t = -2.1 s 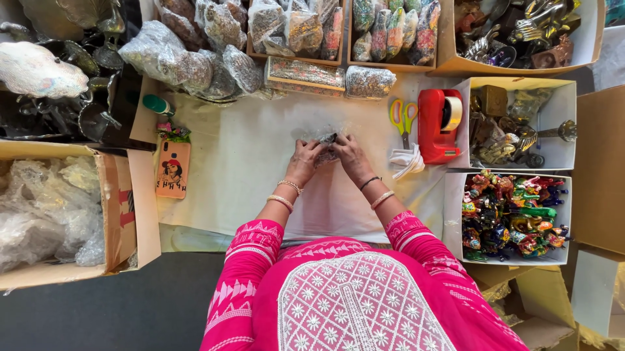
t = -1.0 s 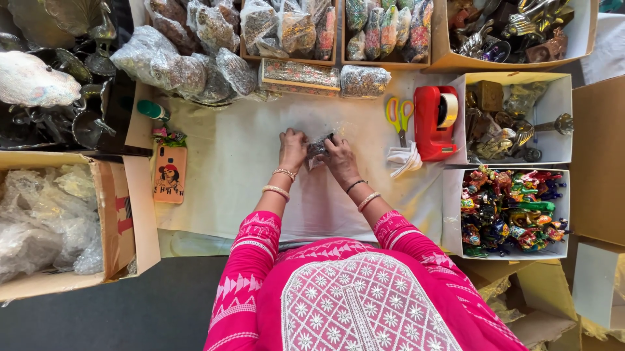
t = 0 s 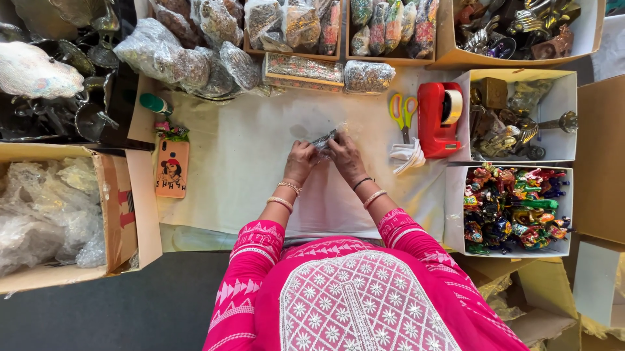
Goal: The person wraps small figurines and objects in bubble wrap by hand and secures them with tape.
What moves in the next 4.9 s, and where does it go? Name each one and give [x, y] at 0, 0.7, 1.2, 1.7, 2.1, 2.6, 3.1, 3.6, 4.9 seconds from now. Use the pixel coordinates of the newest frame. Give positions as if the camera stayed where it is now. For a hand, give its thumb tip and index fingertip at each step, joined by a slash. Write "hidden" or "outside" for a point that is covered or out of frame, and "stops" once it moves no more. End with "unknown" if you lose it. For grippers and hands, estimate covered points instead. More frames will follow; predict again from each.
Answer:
left hand: [319, 157]/[316, 153] [311, 148]/[315, 145] [311, 147]/[312, 143] [302, 150]/[309, 142] [311, 168]/[316, 151] [313, 172]/[318, 151] [312, 169]/[319, 154] [311, 169]/[322, 152] [315, 162]/[320, 153]
right hand: [324, 151]/[329, 144] [333, 153]/[323, 143] [337, 154]/[315, 147] [338, 153]/[318, 147] [335, 150]/[322, 146] [331, 147]/[328, 139] [361, 131]/[359, 126] [457, 131]/[459, 130] [446, 146]/[448, 145]

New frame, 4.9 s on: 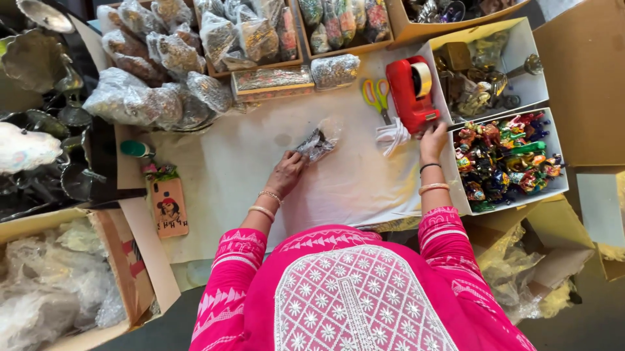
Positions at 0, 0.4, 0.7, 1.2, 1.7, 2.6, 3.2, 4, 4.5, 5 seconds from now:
left hand: [306, 166]/[308, 156] [303, 163]/[308, 159] [304, 162]/[300, 147] [303, 162]/[300, 146] [304, 161]/[303, 152] [304, 145]/[305, 141] [318, 147]/[323, 137] [323, 149]/[320, 145] [317, 148]/[317, 132] [316, 156]/[321, 142]
right hand: [429, 121]/[431, 120] [365, 152]/[365, 154] [308, 157]/[310, 154] [304, 152]/[309, 150] [307, 154]/[308, 147] [341, 146]/[352, 138] [329, 138]/[328, 126] [327, 135]/[317, 113] [322, 152]/[317, 141] [342, 144]/[339, 138]

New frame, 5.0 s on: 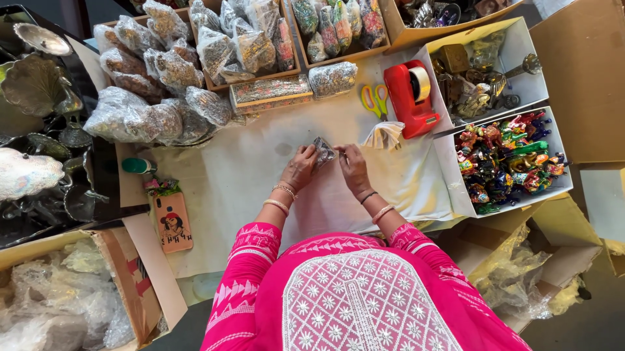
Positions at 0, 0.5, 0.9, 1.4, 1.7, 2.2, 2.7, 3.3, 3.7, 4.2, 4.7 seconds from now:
left hand: [315, 165]/[319, 152] [320, 163]/[319, 154] [301, 148]/[300, 142] [319, 163]/[321, 158] [314, 164]/[318, 157] [312, 171]/[318, 158] [315, 174]/[322, 158] [312, 179]/[317, 154] stops
right hand: [339, 153]/[336, 146] [322, 160]/[319, 144] [321, 159]/[317, 148] [323, 156]/[321, 151] [323, 155]/[322, 149] [345, 146]/[336, 141] [388, 127]/[384, 120] [428, 111]/[432, 108] [438, 108]/[438, 106] [430, 121]/[435, 120] [377, 156]/[379, 154]

